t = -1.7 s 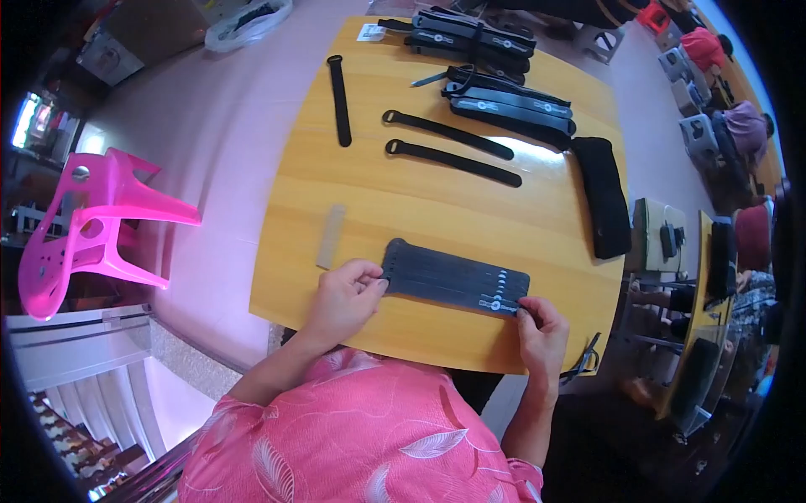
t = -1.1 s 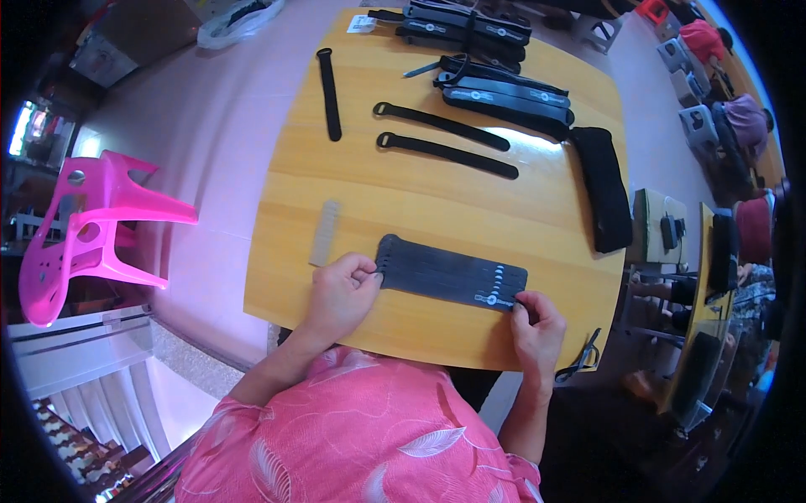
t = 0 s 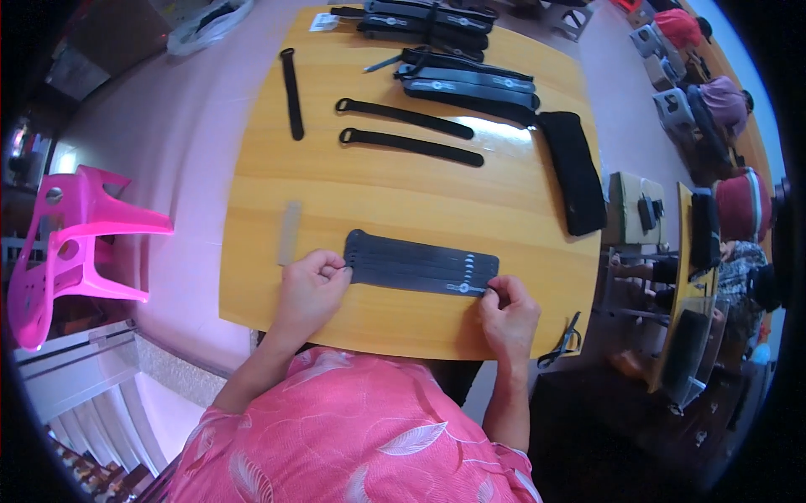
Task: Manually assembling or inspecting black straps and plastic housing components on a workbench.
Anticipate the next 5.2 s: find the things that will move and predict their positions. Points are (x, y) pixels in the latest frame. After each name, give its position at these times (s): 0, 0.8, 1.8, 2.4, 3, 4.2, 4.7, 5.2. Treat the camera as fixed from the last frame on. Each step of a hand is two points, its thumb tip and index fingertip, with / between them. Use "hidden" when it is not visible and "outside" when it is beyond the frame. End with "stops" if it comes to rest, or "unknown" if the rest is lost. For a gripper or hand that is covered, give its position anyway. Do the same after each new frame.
black strap with logo: (413, 145) (413, 145) (413, 145) (413, 145) hidden (421, 287) stops
left hand: (348, 270)/(344, 268) (352, 273)/(340, 274) (367, 317)/(369, 283) (375, 319)/(369, 282) (307, 279)/(289, 245) (348, 281)/(348, 275) (349, 281)/(347, 275) (344, 277)/(342, 274)
right hand: (494, 294)/(494, 288) (495, 292)/(500, 288) (454, 309)/(458, 288) (485, 265)/(486, 251) (389, 246)/(387, 237) (496, 296)/(494, 292) stops

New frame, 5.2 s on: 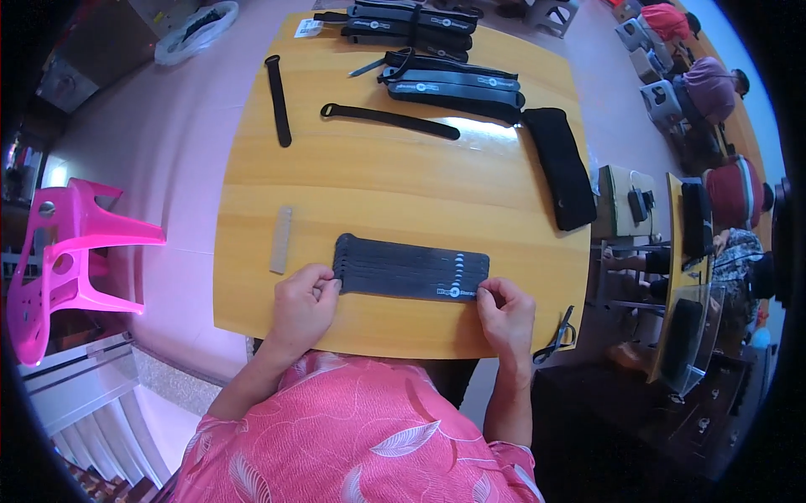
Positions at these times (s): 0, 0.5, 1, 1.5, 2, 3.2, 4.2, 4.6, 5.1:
black strap with logo: (392, 118) (392, 118) (392, 118) (392, 118) (392, 118) (392, 118) (390, 122) (336, 276) (383, 331)
left hand: (333, 281)/(332, 279) (340, 284)/(336, 279) (335, 281)/(332, 280) (337, 284)/(332, 281) (338, 283)/(331, 282) (357, 317)/(356, 297) (314, 309)/(309, 296) (305, 299)/(283, 255) (319, 311)/(321, 301)
right hand: (484, 290)/(483, 290) (487, 289)/(487, 291) (483, 290)/(481, 290) (485, 290)/(484, 290) (484, 292)/(484, 290) (448, 306)/(454, 298) (423, 141)/(422, 131) (392, 299)/(393, 290) (453, 358)/(448, 351)

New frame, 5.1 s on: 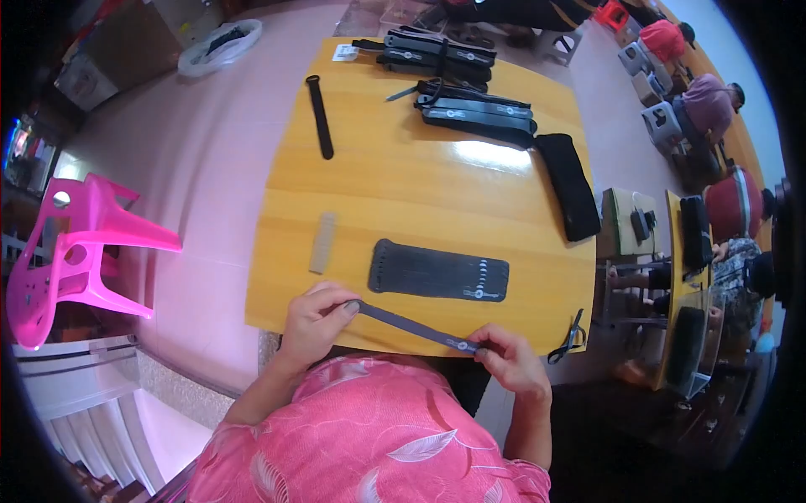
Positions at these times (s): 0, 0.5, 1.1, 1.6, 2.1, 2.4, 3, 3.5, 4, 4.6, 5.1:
black strap with logo: (413, 327) (430, 303) (435, 297) stops
left hand: (355, 307)/(356, 299) (361, 299)/(362, 296) (367, 290)/(366, 285) (371, 287)/(368, 286) (364, 289)/(363, 289) (365, 288)/(363, 289) (366, 288)/(364, 286) (366, 287)/(363, 287) (366, 285)/(363, 285) (350, 287)/(344, 282) (419, 289)/(414, 241)
right hand: (475, 354)/(470, 348) (497, 307)/(496, 304) (502, 301)/(500, 299) stops

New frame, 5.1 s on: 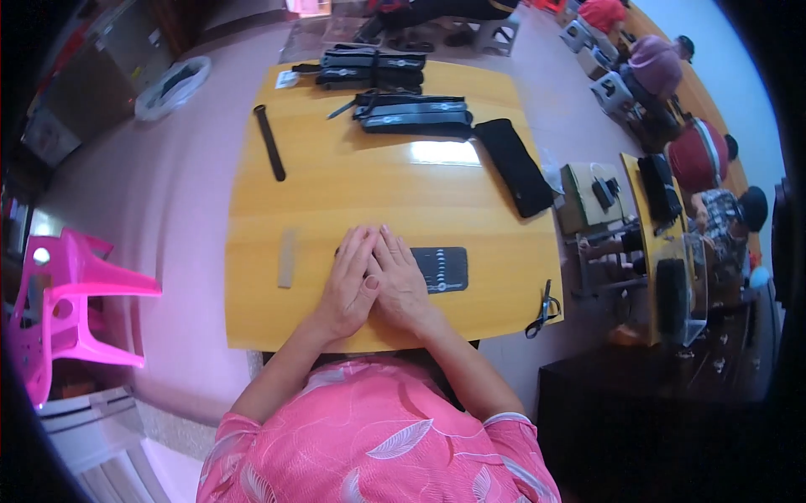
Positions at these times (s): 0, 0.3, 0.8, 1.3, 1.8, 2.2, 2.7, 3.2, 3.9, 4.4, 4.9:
black strap with logo: (270, 142) (270, 142) (270, 142) (269, 193) (348, 302) (388, 314) (399, 297) (401, 293) stops
left hand: (381, 283)/(370, 239) (386, 285)/(373, 242) (292, 162)/(275, 159) (290, 211)/(287, 201) (304, 291)/(307, 281) (328, 307)/(329, 302) (340, 299)/(339, 296) (340, 300)/(337, 298) stops
right hand: (370, 277)/(371, 243) (456, 249)/(452, 228) (530, 247)/(508, 243) (391, 301)/(377, 288) (414, 318)/(407, 312) (463, 317)/(458, 312) (469, 298)/(467, 294) (469, 293)/(467, 290) (468, 290)/(465, 289) stops

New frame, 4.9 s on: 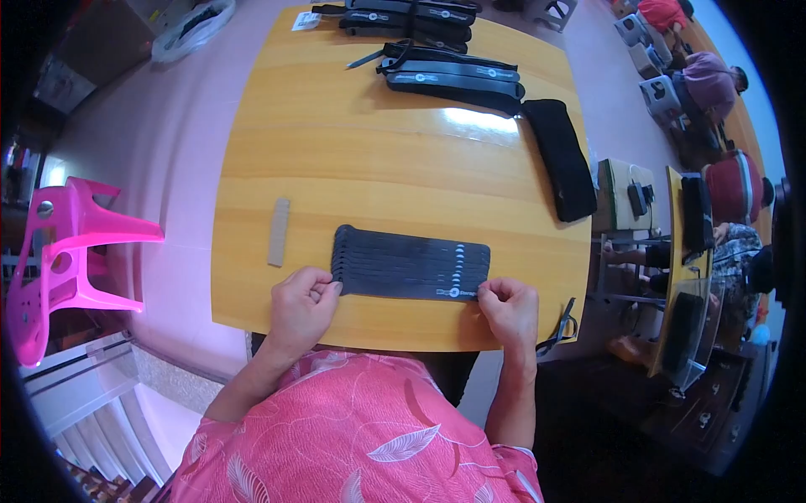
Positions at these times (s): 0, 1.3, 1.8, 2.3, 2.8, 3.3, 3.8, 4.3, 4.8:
left hand: (335, 287)/(329, 284) (342, 284)/(335, 283) (340, 284)/(332, 283) (339, 283)/(332, 282) (327, 279)/(316, 275) (364, 276)/(358, 224) (412, 278)/(410, 222) (335, 231)/(344, 204) (197, 475)/(181, 492)
right hand: (484, 288)/(481, 293) (490, 291)/(487, 294) (488, 290)/(486, 291) (488, 290)/(492, 293) (489, 290)/(499, 283) (427, 271)/(438, 233) (406, 259)/(416, 218) (500, 238)/(479, 217) (568, 235)/(542, 231)

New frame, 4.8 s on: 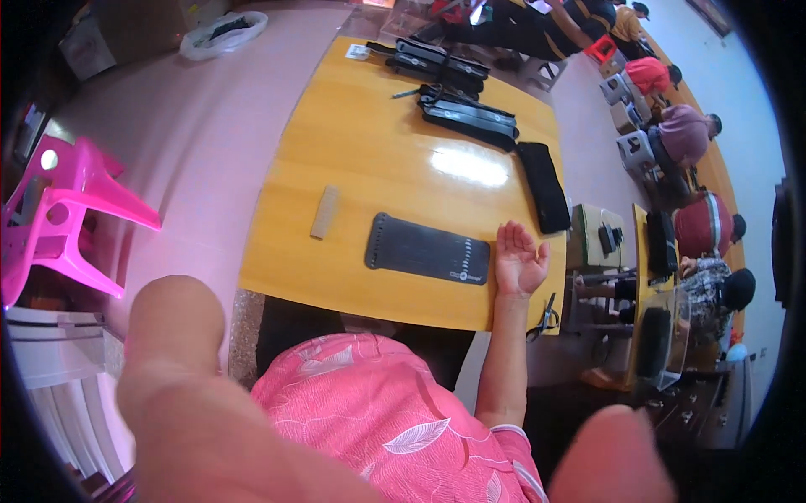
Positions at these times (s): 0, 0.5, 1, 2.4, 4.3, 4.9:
sheet of overlapped black straps: (428, 249) (428, 249) (428, 249) (432, 255) (535, 198) (545, 181)
left hand: (304, 342)/(311, 334) (247, 411)/(242, 411) (522, 242)/(546, 201) (389, 235)/(394, 215) (377, 220)/(390, 221) (383, 240)/(395, 231)
right hand: (548, 245)/(529, 236) (548, 251)/(530, 244) (493, 266)/(501, 244) (479, 261)/(483, 254) (527, 239)/(554, 204) (544, 195)/(562, 181)

